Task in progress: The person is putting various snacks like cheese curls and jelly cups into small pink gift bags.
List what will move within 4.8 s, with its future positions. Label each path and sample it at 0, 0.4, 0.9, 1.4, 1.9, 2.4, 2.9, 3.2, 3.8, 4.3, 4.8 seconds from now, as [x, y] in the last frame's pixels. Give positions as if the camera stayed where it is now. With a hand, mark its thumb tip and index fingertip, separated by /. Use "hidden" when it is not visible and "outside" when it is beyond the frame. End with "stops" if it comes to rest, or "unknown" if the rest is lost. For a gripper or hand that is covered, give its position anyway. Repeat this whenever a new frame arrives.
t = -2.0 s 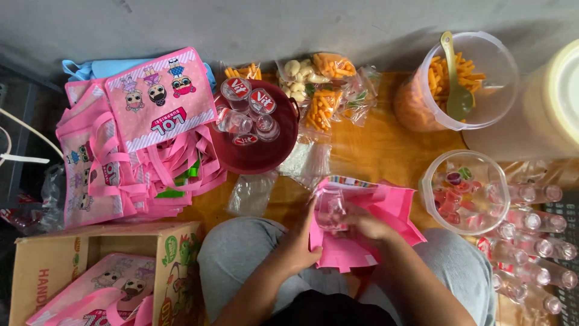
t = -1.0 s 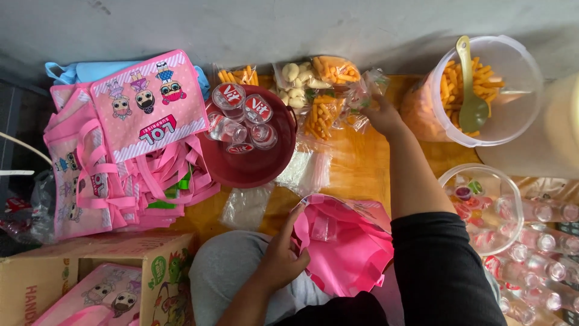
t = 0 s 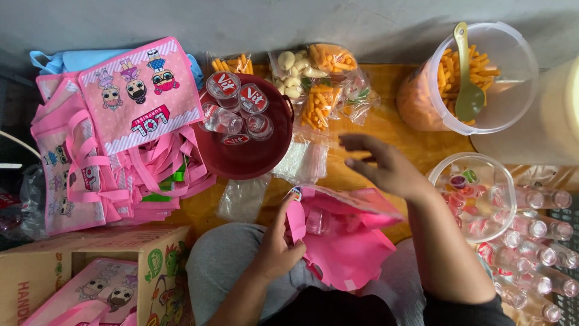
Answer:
pink LOL gift bag: [344, 235] [334, 235] [345, 241] [329, 238] [339, 241] [338, 236] [336, 237] [345, 239] [353, 247] [367, 257] [361, 247]
packet of orange cheese curls: [319, 106] [318, 109] [335, 218] [335, 218] [335, 218] [335, 218] [335, 218] [335, 218] hidden hidden hidden
packet of pale puffed snacks: [293, 63] [293, 63] [293, 63] [293, 63] [289, 65] [283, 64] [326, 236] [326, 224] [326, 224] hidden hidden
left hand: [300, 242]/[298, 195] [302, 238]/[300, 194] [296, 239]/[294, 196] [296, 239]/[304, 212] [299, 238]/[304, 215] [294, 237]/[299, 207] [289, 234]/[288, 206] [318, 221]/[314, 197] [341, 239]/[343, 239] [357, 258]/[356, 256] [351, 266]/[348, 254]
right hand: [349, 161]/[341, 139] [309, 126]/[310, 108] [354, 244]/[349, 203] [306, 99]/[287, 82] [313, 110]/[289, 98] [306, 74]/[298, 56] [356, 263]/[347, 226] [362, 290]/[357, 278] [367, 263]/[366, 259] [373, 260]/[378, 260] [411, 242]/[414, 242]

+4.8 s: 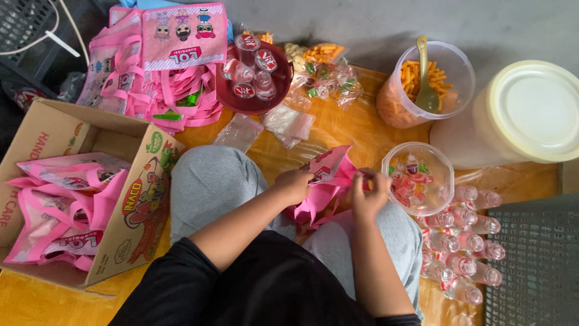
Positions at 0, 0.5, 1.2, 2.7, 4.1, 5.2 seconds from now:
pink LOL gift bag: [321, 184] [264, 151] [93, 172] [89, 167] stops
pink LOL gift bag: [185, 36] [185, 36] [185, 36] [187, 41] [314, 162] [311, 184]
left hand: [309, 189]/[309, 184] [231, 127]/[251, 128] [55, 194]/[80, 190] [200, 85]/[201, 91] [298, 213]/[304, 194] [264, 176]/[276, 167]
right hand: [360, 174]/[361, 171] [386, 175]/[385, 174] [364, 170]/[363, 169] [334, 167]/[331, 170] [323, 181]/[324, 192] [337, 221]/[345, 216]

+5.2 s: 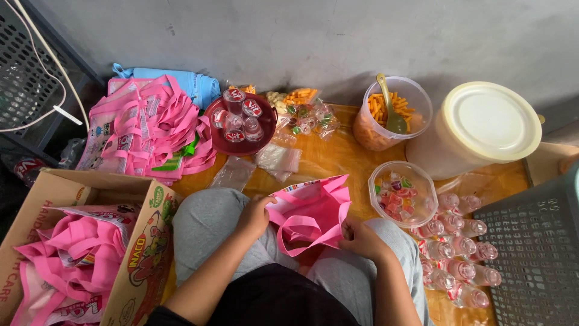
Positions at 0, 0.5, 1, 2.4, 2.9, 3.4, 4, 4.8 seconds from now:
pink LOL gift bag: [309, 214] [310, 195] [311, 179] [303, 167] [287, 177] [296, 178] [287, 166] [288, 167]
sealed clear water cup: [252, 129] [252, 129] [252, 129] [252, 124] [291, 154] [282, 203] [270, 192] [270, 192]
clear packet of jelly cups: hidden hidden [321, 111] [321, 111] [321, 111] [321, 111] [323, 114] [278, 183]
left hand: [265, 212]/[276, 202] [276, 222]/[289, 198] [270, 219]/[281, 189] [262, 199]/[266, 174] [265, 198]/[265, 169] [266, 196]/[267, 169] [250, 190]/[252, 162] [254, 192]/[252, 162]
right hand: [340, 245]/[347, 239] [324, 211]/[312, 212] [321, 179]/[334, 148] [244, 133]/[245, 119] [298, 153]/[287, 136] [281, 198]/[284, 204] [324, 117]/[319, 109] [301, 134]/[297, 131]

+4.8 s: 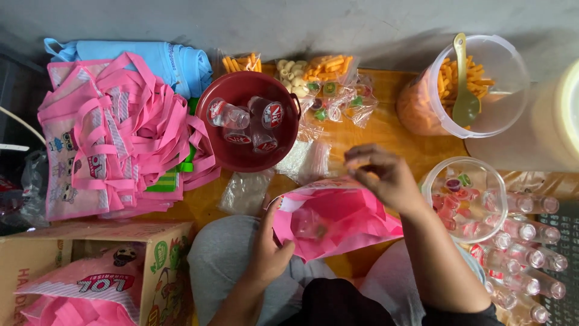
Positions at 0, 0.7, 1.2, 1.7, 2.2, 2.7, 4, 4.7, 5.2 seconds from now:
pink LOL gift bag: [335, 219] [332, 216] [336, 222] [316, 220] [334, 223] [347, 224] [308, 277] outside [91, 263]
packet of orange cheese curls: [328, 67] [334, 75] [320, 215] [320, 215] [320, 215] [320, 215] hidden hidden hidden
packet of pale puffed snacks: [292, 76] [292, 76] [292, 76] [292, 76] [345, 215] [351, 218] hidden hidden hidden
left hand: [286, 240]/[279, 200] [287, 238]/[280, 198] [288, 240]/[283, 202] [287, 238]/[280, 200] [290, 235]/[282, 202] [317, 208]/[325, 191] [221, 291]/[238, 283] outside/[70, 319] [146, 293]/[139, 245]
right hand: [352, 172]/[345, 166] [338, 84]/[347, 83] [343, 174]/[334, 171] [303, 116]/[304, 94] [378, 221]/[387, 214] [360, 245]/[358, 241] [436, 203]/[438, 204] [400, 213]/[395, 212] [378, 218]/[375, 218]

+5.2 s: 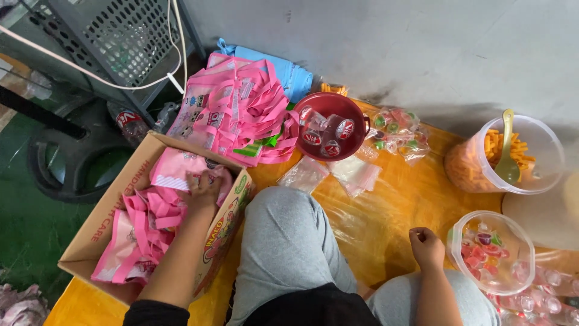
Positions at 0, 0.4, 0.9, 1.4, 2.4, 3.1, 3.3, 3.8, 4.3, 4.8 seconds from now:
pink LOL gift bag: hidden hidden [230, 102] [349, 143] [386, 214] [385, 210] [375, 225] [386, 239] [405, 239] [390, 236]
pink LOL gift bag: [201, 118] [201, 118] [208, 99] [334, 177] [221, 135] [217, 110] stops
left hand: [212, 213]/[223, 176] [215, 118]/[210, 118] [226, 114]/[219, 114] [333, 218]/[334, 219] [202, 140]/[212, 134] [387, 254]/[400, 218] [363, 232]/[383, 219] [351, 236]/[365, 237] [367, 223]/[383, 202] [356, 210]/[373, 187]
right hand: [413, 232]/[410, 234] [405, 231]/[403, 235] [394, 227]/[394, 231] [385, 226]/[381, 211] [424, 231]/[426, 225] [387, 251]/[402, 223] [395, 251]/[406, 224] [426, 244]/[425, 237] [421, 218]/[426, 208] [369, 260]/[373, 222]

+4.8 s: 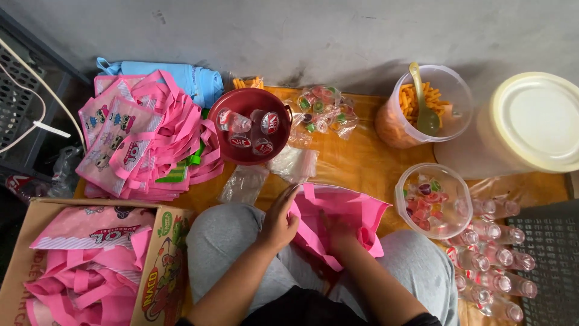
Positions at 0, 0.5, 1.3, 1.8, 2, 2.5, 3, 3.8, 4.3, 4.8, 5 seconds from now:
pink LOL gift bag: [337, 222] [324, 219] [333, 216] [341, 210] [342, 205] [323, 185] [336, 193] [297, 194] [305, 199] [324, 197] [329, 200]
sealed clear water cup: [265, 121] [265, 121] [285, 141] [317, 213] [316, 210] [315, 203] [314, 194] hidden hidden hidden hidden
clear packet of jelly cups: [324, 96] [324, 96] [324, 96] [324, 96] [324, 96] [328, 91] [343, 139] hidden hidden hidden hidden
packet of orange cheese curls: [248, 83] [248, 83] [248, 83] [248, 83] [248, 83] [248, 83] [248, 83] [249, 85] [256, 75] [326, 197] [327, 200]
left hand: [292, 213]/[301, 187] [291, 213]/[303, 186] [294, 215]/[305, 187] [298, 211]/[303, 179] [293, 204]/[297, 176] [291, 205]/[298, 177] [290, 201]/[295, 173] [294, 212]/[304, 181] [296, 193]/[313, 189] [302, 221]/[291, 178] [299, 216]/[297, 178]
right hand: [329, 246]/[322, 208] [289, 161]/[285, 157] [297, 145]/[298, 142] [319, 219]/[317, 218] [311, 213]/[303, 214] [321, 117]/[333, 98] [357, 143]/[356, 144] [255, 82]/[256, 80] [253, 78]/[256, 68] [336, 195]/[333, 187] [326, 166]/[321, 159]

